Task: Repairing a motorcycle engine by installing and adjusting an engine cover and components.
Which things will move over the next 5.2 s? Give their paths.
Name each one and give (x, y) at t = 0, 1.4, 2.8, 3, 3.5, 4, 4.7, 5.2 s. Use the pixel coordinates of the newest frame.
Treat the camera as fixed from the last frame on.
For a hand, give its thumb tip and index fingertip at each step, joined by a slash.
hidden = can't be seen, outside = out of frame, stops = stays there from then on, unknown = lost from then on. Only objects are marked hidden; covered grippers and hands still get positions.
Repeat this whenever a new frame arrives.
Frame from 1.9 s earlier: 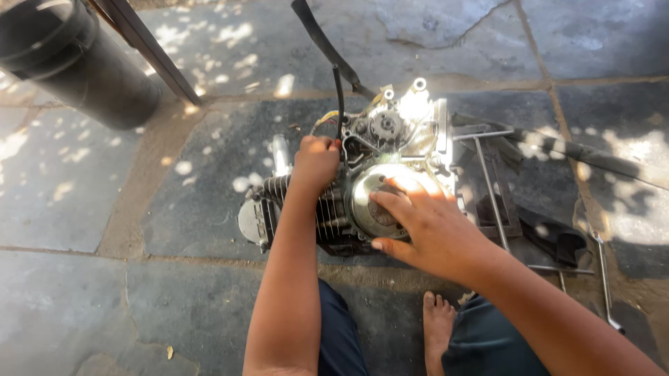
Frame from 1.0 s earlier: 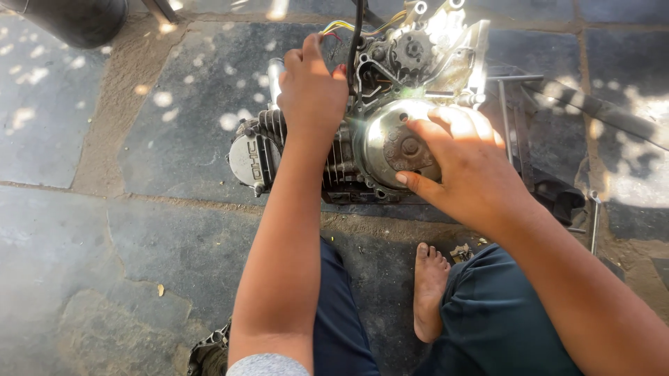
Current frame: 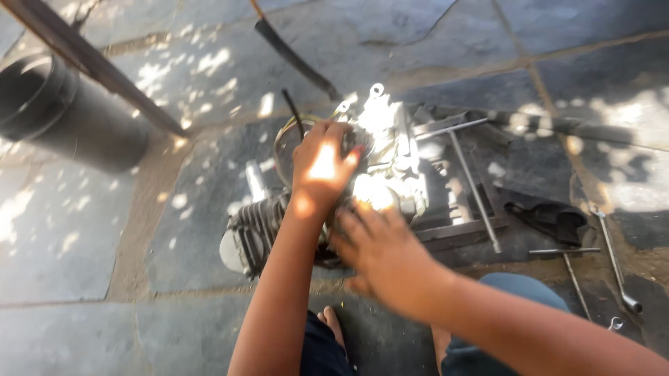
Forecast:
left hand: (360, 143)/(349, 126) (358, 143)/(347, 116) (371, 133)/(333, 118) (372, 134)/(341, 115) (367, 137)/(339, 117) (334, 148)/(331, 122) (331, 153)/(338, 127) (334, 153)/(335, 132)
right hand: (348, 289)/(332, 234) (362, 331)/(329, 293) (363, 331)/(328, 293) (364, 331)/(329, 292) (363, 331)/(328, 293) (363, 333)/(326, 293) (371, 335)/(336, 284) (368, 331)/(338, 287)

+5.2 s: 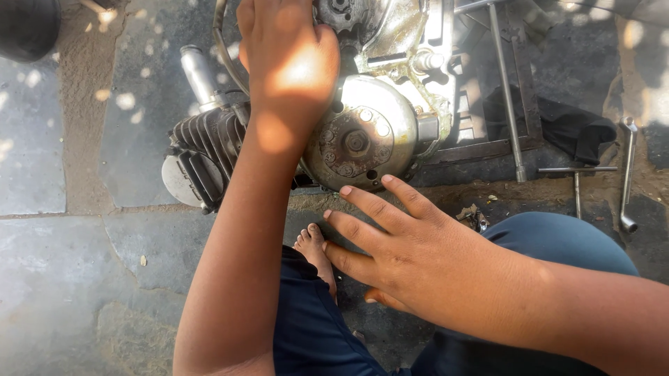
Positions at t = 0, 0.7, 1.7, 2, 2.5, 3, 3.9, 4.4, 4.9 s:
thin pale green engine cover gasket: (387, 66) (387, 66) (387, 66) (387, 66) (387, 66) (387, 66) (341, 42) (343, 37) (346, 44)
left hand: (311, 35)/outside (306, 27)/(302, 6) (312, 32)/outside (295, 23)/(287, 2) (280, 90)/(268, 92) (300, 89)/(282, 89) (279, 77)/(262, 78) (278, 73)/(262, 77) (279, 74)/(264, 85)
right hand: (367, 298)/(325, 247) (369, 294)/(331, 242) (367, 292)/(328, 239) (369, 285)/(330, 234) (405, 269)/(366, 206) (394, 247)/(365, 209) (397, 253)/(367, 212) (399, 258)/(370, 213) (350, 162)/(354, 135)

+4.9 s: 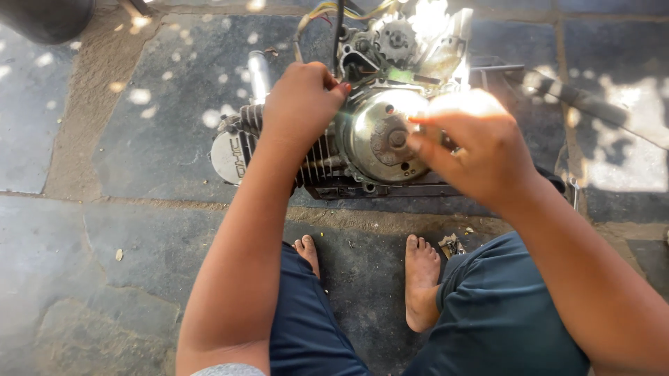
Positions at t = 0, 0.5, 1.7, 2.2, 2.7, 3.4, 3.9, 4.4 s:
thin pale green engine cover gasket: (402, 76) (382, 75) (384, 82) (385, 85) (384, 80) (405, 72) (404, 63) (416, 63)
left hand: (346, 86)/(328, 92) (342, 82)/(331, 79) (346, 86)/(331, 84) (339, 76)/(327, 74) (345, 62)/(332, 64) (350, 75)/(336, 80) (350, 62)/(349, 78) (376, 68)/(368, 75)
right hand: (408, 150)/(415, 131) (353, 52)/(352, 28) unknown

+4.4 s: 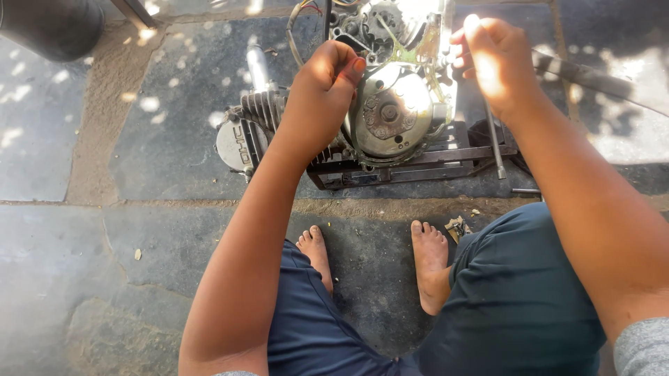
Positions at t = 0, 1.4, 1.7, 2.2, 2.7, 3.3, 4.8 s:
thin pale green engine cover gasket: (402, 57) (398, 45) (403, 45) (407, 55) (391, 49) (397, 52) (401, 53)
left hand: (362, 64)/(355, 71) (351, 43)/(347, 55) (359, 48)/(355, 55) (361, 68)/(359, 73) (333, 63)/(327, 66) (336, 66)/(329, 65) (347, 63)/(339, 56)
right hand: (472, 22)/(457, 43) (448, 77)/(435, 85) (431, 109)/(426, 88) (436, 105)/(431, 86) (443, 86)/(439, 85) (448, 87)/(444, 86) (459, 41)/(458, 39)

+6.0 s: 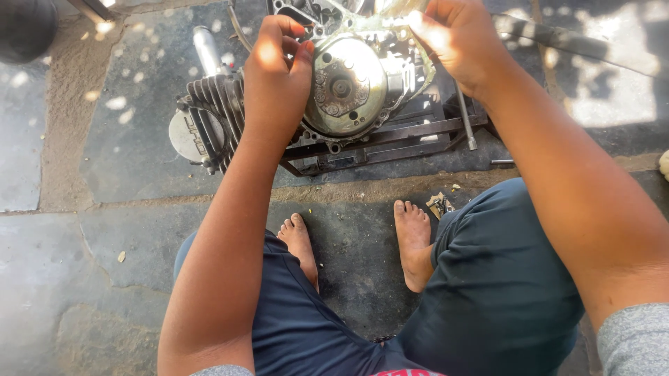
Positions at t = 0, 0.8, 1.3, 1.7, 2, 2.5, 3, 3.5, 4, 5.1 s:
left hand: (309, 44)/(296, 34) (313, 51)/(301, 41) (316, 53)/(308, 49) (318, 56)/(308, 47) (318, 55)/(309, 46) (313, 53)/(304, 42) (313, 55)/(303, 48) (316, 56)/(304, 49) (311, 53)/(302, 48) (326, 48)/(322, 35)
right hand: (411, 19)/(408, 32) (409, 23)/(417, 34) (418, 24)/(418, 34) (415, 27)/(413, 35) (421, 35)/(430, 28) (407, 8)/(411, 31) (399, 6)/(418, 37) (399, 12)/(417, 38) (397, 11)/(413, 43) (426, 7)/(427, 22)

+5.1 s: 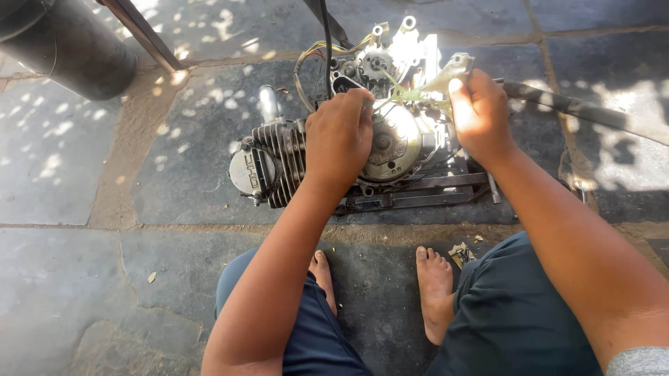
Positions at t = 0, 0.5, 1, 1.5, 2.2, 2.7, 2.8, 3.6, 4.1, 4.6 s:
thin pale green engine cover gasket: (406, 94) (403, 94) (405, 85) (386, 80) (386, 96) (389, 90) (391, 91) (392, 98) stops
left hand: (368, 111)/(367, 101) (368, 110)/(369, 79) (354, 99)/(349, 67) (338, 87)/(321, 63) (329, 93)/(317, 91) (333, 97)/(323, 94) (336, 97)/(324, 92) (339, 98)/(325, 99) (337, 108)/(327, 89) (335, 103)/(319, 94)
right hand: (455, 84)/(455, 95) (455, 89)/(460, 101) (467, 78)/(467, 89) (453, 63)/(445, 78) (440, 132)/(443, 133) (449, 152)/(450, 150) (447, 146)/(449, 146) (445, 107)/(449, 113) (446, 109)/(447, 116) (455, 103)/(451, 108)

